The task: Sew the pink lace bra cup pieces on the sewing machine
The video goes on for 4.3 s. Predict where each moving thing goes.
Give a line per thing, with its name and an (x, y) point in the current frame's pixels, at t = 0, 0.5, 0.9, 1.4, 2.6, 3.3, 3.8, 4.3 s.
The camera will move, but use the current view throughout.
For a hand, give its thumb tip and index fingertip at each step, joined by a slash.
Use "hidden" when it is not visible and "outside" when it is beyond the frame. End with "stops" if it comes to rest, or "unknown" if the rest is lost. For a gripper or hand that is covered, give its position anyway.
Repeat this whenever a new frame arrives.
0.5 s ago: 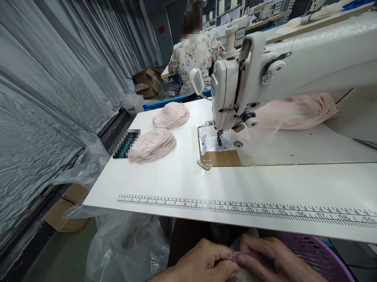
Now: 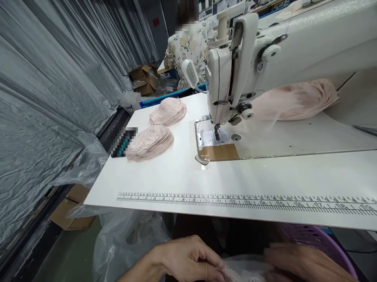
pink lace bra cup piece: (244, 271) (229, 272) (230, 275) (227, 281) (228, 279) outside outside outside
left hand: (233, 277)/(239, 277) (224, 264)/(223, 279) outside/(228, 276) outside outside outside outside outside

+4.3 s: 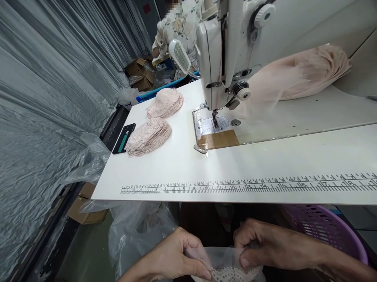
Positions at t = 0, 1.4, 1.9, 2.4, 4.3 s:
pink lace bra cup piece: (229, 266) (186, 229) (212, 243) (216, 253) (217, 253)
left hand: outside/(210, 272) (182, 212)/(180, 218) (208, 268)/(202, 239) (207, 252)/(215, 259) (210, 276)/(213, 264)

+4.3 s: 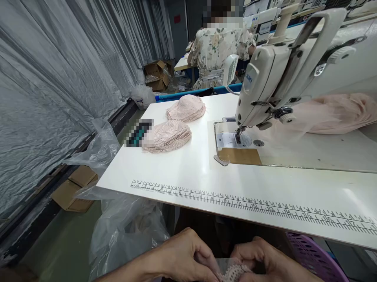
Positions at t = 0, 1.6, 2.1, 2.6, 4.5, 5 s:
pink lace bra cup piece: (232, 271) (242, 271) (232, 255) (176, 146) (166, 135) hidden
left hand: outside/(226, 281) outside/(226, 274) (199, 273)/(216, 274) (136, 134)/(157, 139) (164, 135)/(170, 134) unknown
right hand: outside (253, 259)/(251, 275) unknown

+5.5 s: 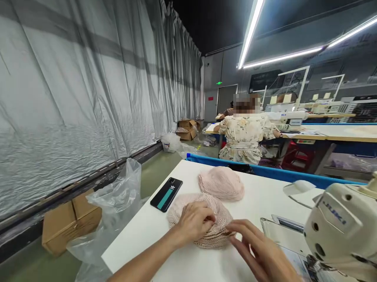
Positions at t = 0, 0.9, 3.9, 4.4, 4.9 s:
right hand: (228, 233)/(222, 230) (221, 218)/(218, 216) unknown

